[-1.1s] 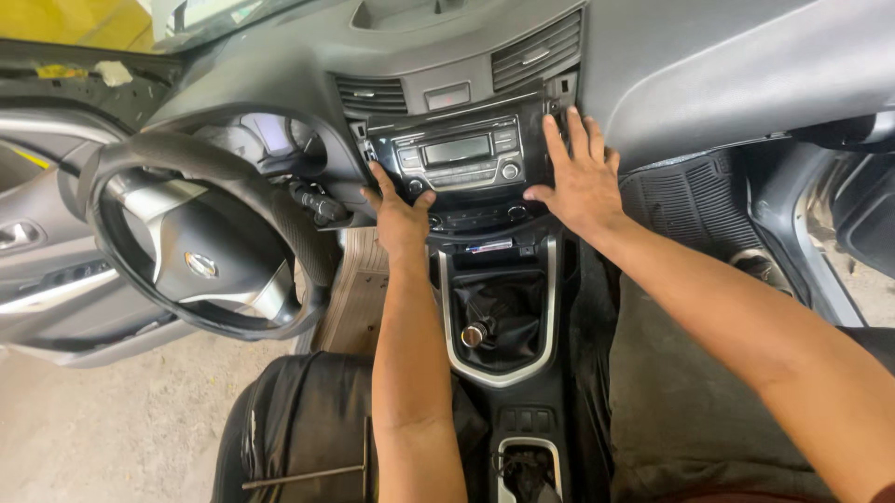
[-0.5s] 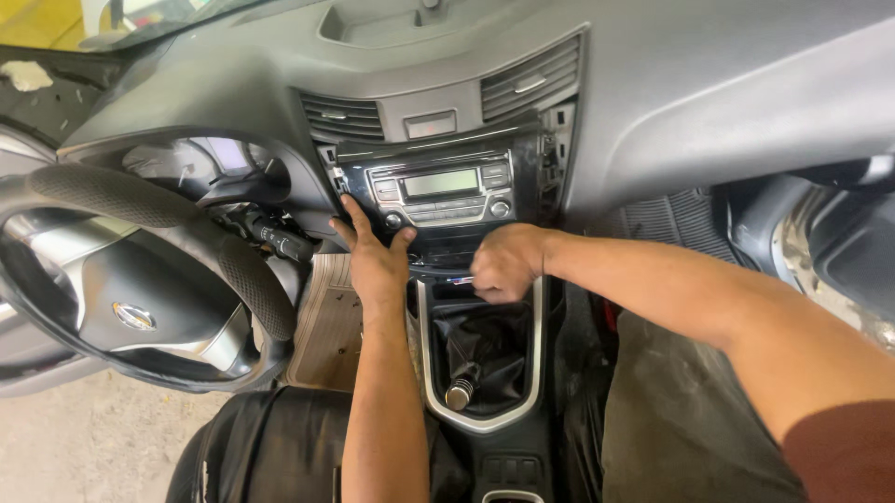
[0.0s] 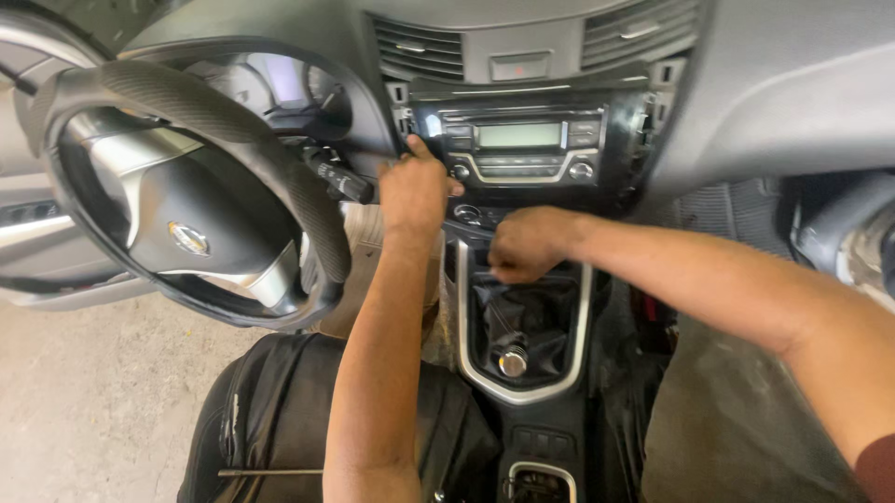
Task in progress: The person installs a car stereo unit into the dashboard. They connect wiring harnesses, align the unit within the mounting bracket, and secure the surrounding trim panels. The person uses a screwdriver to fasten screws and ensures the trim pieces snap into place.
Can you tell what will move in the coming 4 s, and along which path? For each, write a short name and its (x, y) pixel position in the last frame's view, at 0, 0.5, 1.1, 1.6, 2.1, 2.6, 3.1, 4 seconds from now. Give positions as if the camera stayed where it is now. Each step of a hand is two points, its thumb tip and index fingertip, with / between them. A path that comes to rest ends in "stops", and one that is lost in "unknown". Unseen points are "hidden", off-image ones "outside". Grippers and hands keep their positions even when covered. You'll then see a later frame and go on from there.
black car stereo unit with glossy fascia: (522, 151) (526, 149) (536, 129) (526, 134) (527, 152) (518, 145) (513, 150) (467, 188)
left hand: (461, 185)/(408, 137) (450, 189)/(435, 180) (448, 184)/(429, 174) (449, 181)/(439, 166) (461, 191)/(419, 154) (456, 182)/(416, 149) (455, 182)/(417, 154) (482, 238)/(410, 199)
right hand: (494, 277)/(511, 270) (425, 270)/(430, 264) (440, 214)/(461, 214) (360, 146)/(380, 146) (555, 68)/(583, 93) (582, 234)/(619, 224) (577, 254)/(601, 248) (707, 277)/(720, 275)

